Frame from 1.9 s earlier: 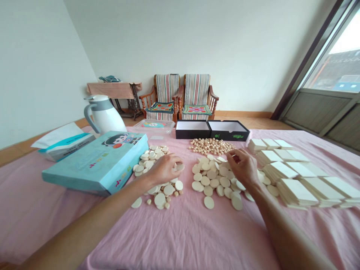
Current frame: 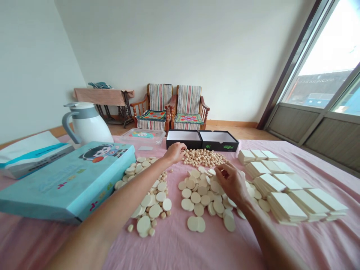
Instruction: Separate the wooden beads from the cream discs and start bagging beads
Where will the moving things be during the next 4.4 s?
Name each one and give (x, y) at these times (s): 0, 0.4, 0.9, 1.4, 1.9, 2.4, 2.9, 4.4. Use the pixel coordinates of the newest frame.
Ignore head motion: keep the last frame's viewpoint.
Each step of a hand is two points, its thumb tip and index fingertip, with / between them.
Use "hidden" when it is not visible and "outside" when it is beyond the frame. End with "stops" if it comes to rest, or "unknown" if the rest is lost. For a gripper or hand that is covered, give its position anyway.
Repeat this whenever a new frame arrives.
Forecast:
left hand: (181, 153)/(185, 152) (171, 171)/(173, 171) (183, 153)/(185, 152) (160, 166)/(163, 166) (172, 161)/(175, 162) (169, 167)/(172, 168) (170, 168)/(174, 169) (178, 155)/(181, 153)

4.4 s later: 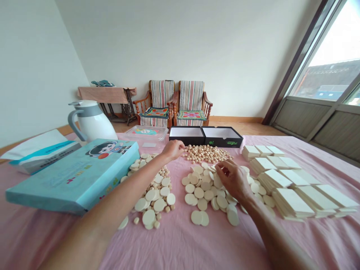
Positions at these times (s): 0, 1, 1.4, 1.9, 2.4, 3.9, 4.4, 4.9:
cream disc: (165, 181) (165, 181) (165, 181) (165, 181) (165, 181) (165, 181) (165, 181) (170, 195)
left hand: (181, 151)/(184, 149) (175, 159)/(178, 159) (182, 155)/(185, 155) (166, 170)/(171, 172) (183, 153)/(188, 150) (147, 172)/(152, 170) stops
right hand: (218, 167)/(217, 172) (217, 167)/(217, 173) (218, 167)/(217, 172) (216, 168)/(216, 173) (217, 167)/(216, 172) (217, 172)/(216, 167) (170, 196)/(162, 190) (174, 190)/(166, 189)

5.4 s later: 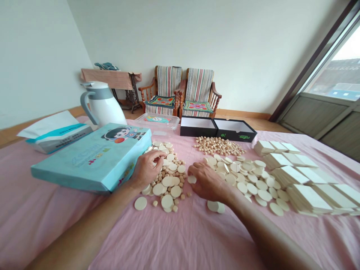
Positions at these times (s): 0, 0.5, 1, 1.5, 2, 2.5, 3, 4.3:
cream disc: (181, 169) (182, 170) (192, 168) (198, 171) hidden hidden hidden hidden
right hand: (196, 181)/(192, 177) (190, 173)/(180, 168) (194, 172)/(188, 168) (201, 164)/(194, 161) (189, 160)/(185, 159) (209, 139)/(206, 138) (183, 160)/(180, 160) (195, 157)/(191, 155)

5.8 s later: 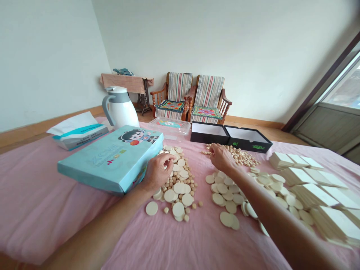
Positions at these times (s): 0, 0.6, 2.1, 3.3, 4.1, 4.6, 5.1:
right hand: (214, 155)/(210, 154) (198, 176)/(194, 175) (218, 164)/(212, 162) (205, 181)/(198, 181) (200, 178)/(194, 177) (209, 168)/(206, 166) (196, 179)/(191, 180)

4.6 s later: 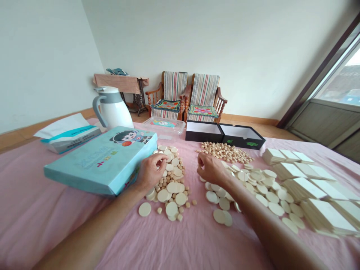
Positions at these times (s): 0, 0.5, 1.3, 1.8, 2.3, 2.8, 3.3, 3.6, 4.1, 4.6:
cream disc: (181, 200) (181, 200) (181, 200) (181, 200) (181, 200) (181, 200) (181, 200) (181, 200) (181, 200) (198, 183)
right hand: (202, 167)/(200, 165) (190, 178)/(184, 179) (209, 157)/(203, 153) (188, 175)/(185, 175) (201, 163)/(198, 160) (190, 171)/(184, 172) (204, 154)/(199, 151) (199, 159)/(193, 160) (188, 194)/(182, 188) (203, 189)/(195, 183)

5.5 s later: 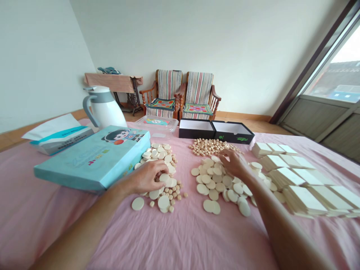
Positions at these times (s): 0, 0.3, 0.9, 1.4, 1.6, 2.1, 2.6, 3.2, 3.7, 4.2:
cream disc: (164, 178) (195, 176) hidden hidden hidden hidden hidden hidden hidden hidden
cream disc: hidden hidden (173, 183) (173, 183) (168, 183) (213, 172) hidden hidden hidden hidden
small wooden bead: (186, 195) (186, 195) (186, 195) (186, 195) (186, 195) (186, 195) (183, 192) (192, 151) hidden hidden
left hand: (165, 181)/(169, 178) (196, 181)/(201, 175) (167, 165)/(170, 164) (159, 167)/(160, 167) (159, 161)/(161, 161) (155, 165)/(159, 163) stops
right hand: (221, 155)/(220, 156) (222, 157)/(221, 159) (213, 156)/(211, 159) (174, 188)/(170, 183) (169, 187)/(166, 181) (209, 175)/(204, 170) (190, 187)/(184, 189) (196, 153)/(193, 154) (179, 180)/(175, 182) (196, 159)/(190, 159)

